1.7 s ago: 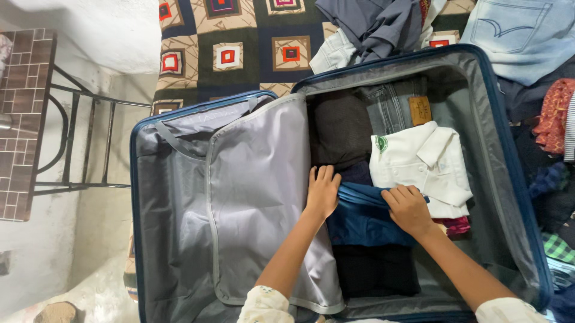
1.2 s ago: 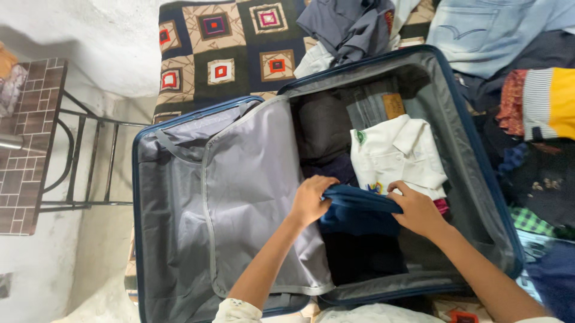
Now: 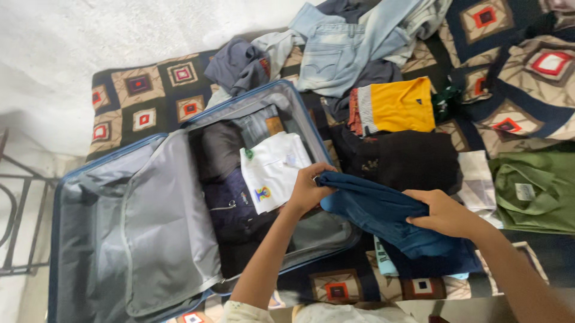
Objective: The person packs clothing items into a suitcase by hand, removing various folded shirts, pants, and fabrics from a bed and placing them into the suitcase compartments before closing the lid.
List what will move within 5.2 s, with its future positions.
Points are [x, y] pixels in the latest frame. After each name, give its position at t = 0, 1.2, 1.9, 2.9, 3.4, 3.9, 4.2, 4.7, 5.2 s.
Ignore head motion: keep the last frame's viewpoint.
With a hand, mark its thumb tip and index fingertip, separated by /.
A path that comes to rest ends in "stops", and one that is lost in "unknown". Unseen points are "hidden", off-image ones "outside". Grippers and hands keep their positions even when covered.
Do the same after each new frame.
folded teal garment: [386, 215] [528, 254] [508, 178] stops
white polo shirt with logos: [275, 170] [275, 170] [275, 170] [275, 170] [275, 170] [280, 171] [283, 168] [365, 153] [405, 78]
left hand: [335, 189]/[335, 173] [475, 217]/[474, 203] [475, 160]/[476, 147] [299, 175]/[300, 165] [263, 187]/[258, 177] [266, 186]/[252, 187] [280, 171]/[271, 160] [321, 174]/[322, 155] [301, 174]/[302, 168]
right hand: [408, 222]/[399, 201] outside outside [353, 180]/[348, 170] [307, 170]/[302, 163] [306, 178]/[300, 173] [302, 177]/[298, 167] [375, 154]/[373, 142] [389, 95]/[401, 73]

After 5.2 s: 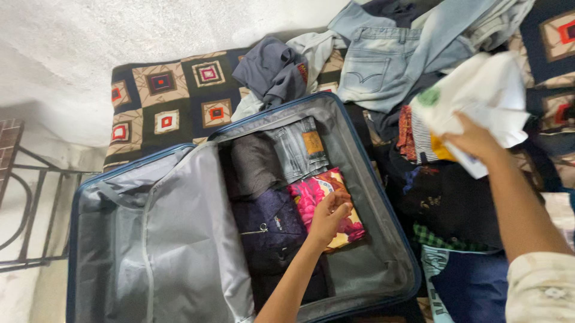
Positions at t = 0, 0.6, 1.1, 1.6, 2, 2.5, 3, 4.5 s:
white polo shirt with logos: [474, 103] [447, 126] stops
pink floral cloth: [327, 206] [327, 206] [323, 207] [361, 220] [446, 253] outside outside outside
folded black garment: [283, 285] [283, 285] [283, 285] [283, 285] [283, 285] [283, 285] [283, 285] [343, 251]
left hand: [347, 206]/[348, 199] [299, 198]/[304, 190] [303, 226]/[307, 222] [331, 218]/[334, 212] [396, 260]/[397, 233] [535, 255]/[514, 211] [484, 260]/[471, 219] [293, 262]/[287, 249]
right hand: [457, 124]/[473, 98] [361, 192]/[355, 189] [335, 216]/[332, 210] [383, 229]/[368, 211] [478, 275]/[467, 247] outside [542, 257]/[530, 237] [359, 243]/[375, 222]

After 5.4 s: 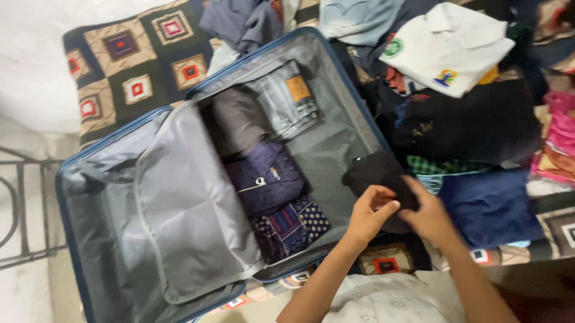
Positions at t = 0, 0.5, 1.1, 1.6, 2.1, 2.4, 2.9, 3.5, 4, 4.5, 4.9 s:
folded black garment: [382, 187] [483, 198] stops
navy zip-up top: [267, 178] [267, 178] [267, 178] [273, 175] [301, 183] [337, 190] [327, 184] [306, 179] [375, 172] [493, 145] [500, 126]
purple patchwork-print garment: [289, 229] [289, 229] [289, 229] [289, 229] [289, 229] [289, 229] [285, 193] [303, 217] [304, 197] stops
left hand: [398, 203]/[393, 193] [392, 197]/[396, 192] [288, 178]/[289, 173] [259, 180]/[249, 172] [264, 183]/[253, 175] [292, 183]/[285, 178] [295, 203]/[280, 203] [281, 205]/[278, 210] [315, 170]/[330, 167] [439, 151]/[414, 117] [442, 147]/[432, 120]
right hand: [402, 214]/[405, 180] [529, 215]/[547, 196] [339, 163]/[335, 151] [291, 176]/[302, 154] [322, 178]/[317, 176] [372, 183]/[366, 185] [353, 180]/[341, 171] [325, 185]/[314, 166] [402, 170]/[395, 155] [523, 149]/[534, 124] [501, 147]/[540, 119]

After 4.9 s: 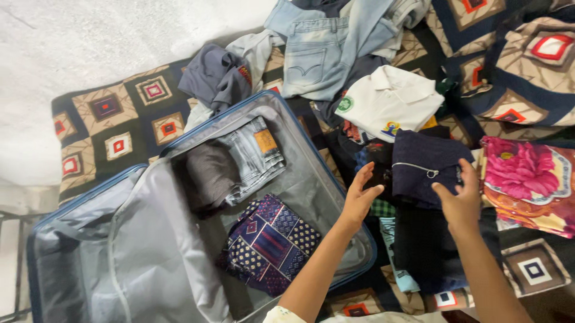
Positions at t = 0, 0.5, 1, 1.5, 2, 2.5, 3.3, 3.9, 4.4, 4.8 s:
purple patchwork-print garment: [270, 244] [270, 244] [283, 234] [290, 240] [365, 147] [368, 127] stops
folded dark brown trousers: [209, 173] [209, 173] [209, 173] [209, 173] [209, 173] [209, 173] [221, 166] [258, 140] [260, 216] [307, 216]
dark plaid cloth: hidden hidden hidden hidden hidden hidden hidden hidden [315, 188] [356, 193]
left hand: [381, 189]/[373, 165] [290, 223]/[271, 210] [275, 250]/[241, 250] [273, 242]/[270, 235] [323, 155]/[316, 138] [265, 178]/[255, 180] [233, 195]/[238, 196] [280, 191]/[291, 202] [278, 202]/[298, 203] [319, 198]/[340, 199]
right hand: [435, 187]/[462, 162] [332, 207]/[339, 182] [302, 227]/[309, 199] [308, 235]/[306, 233] [392, 154]/[395, 143] [314, 148]/[311, 128] [246, 171]/[250, 172] [302, 153]/[299, 140] [306, 220]/[303, 212] [389, 232]/[362, 202]

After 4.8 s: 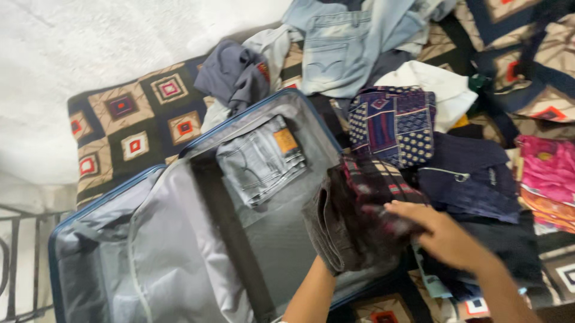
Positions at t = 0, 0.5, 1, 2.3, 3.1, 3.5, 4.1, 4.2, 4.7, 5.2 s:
folded dark brown trousers: [337, 224] [443, 206] [520, 183] hidden hidden hidden [554, 171] [554, 171] [554, 171] hidden
dark plaid cloth: [382, 197] outside [567, 133] [567, 133] [567, 133] [567, 133] [567, 133] [567, 133] [567, 133] hidden
folded grey jeans: [262, 161] [262, 161] [262, 161] [262, 161] [281, 174] [306, 171] [437, 143] [442, 143] [411, 133] [411, 133]
left hand: [344, 203]/[365, 204] [414, 189]/[434, 191] [473, 162]/[494, 164] [271, 178]/[274, 171] [260, 202]/[263, 201] [274, 206]/[276, 199] [384, 173]/[383, 163] [391, 168]/[383, 156] [351, 171]/[347, 159] [279, 206]/[277, 192]
right hand: [422, 240]/[393, 208] outside [543, 199]/[537, 181] [322, 152]/[318, 143] [314, 170]/[313, 171] [348, 174]/[343, 170] [493, 168]/[487, 162] [495, 167]/[490, 164] [431, 172]/[431, 153] [350, 193]/[345, 176]

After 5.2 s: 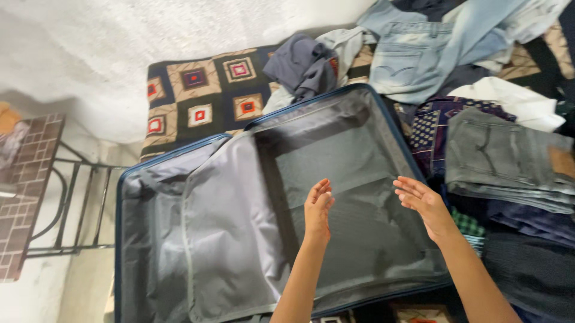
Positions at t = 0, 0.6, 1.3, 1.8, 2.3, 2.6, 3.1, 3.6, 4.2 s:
blue suitcase with grey lining: [279, 215] [279, 215] [287, 203] [264, 210] [271, 208] [271, 208] [270, 211] [205, 246] [198, 231]
left hand: [328, 193]/[326, 180] [251, 235]/[233, 229] [231, 263]/[215, 268] [326, 207]/[322, 198] [369, 236]/[374, 222] [320, 228]/[321, 218] [283, 235]/[276, 223] [325, 185]/[327, 173] [191, 201]/[197, 171]
right hand: [404, 196]/[400, 178] [336, 210]/[334, 198] [353, 219]/[350, 210] [357, 211]/[353, 203] [407, 206]/[406, 199] [398, 218]/[410, 201] [454, 228]/[465, 224] [438, 228]/[448, 216] [256, 307]/[273, 264]

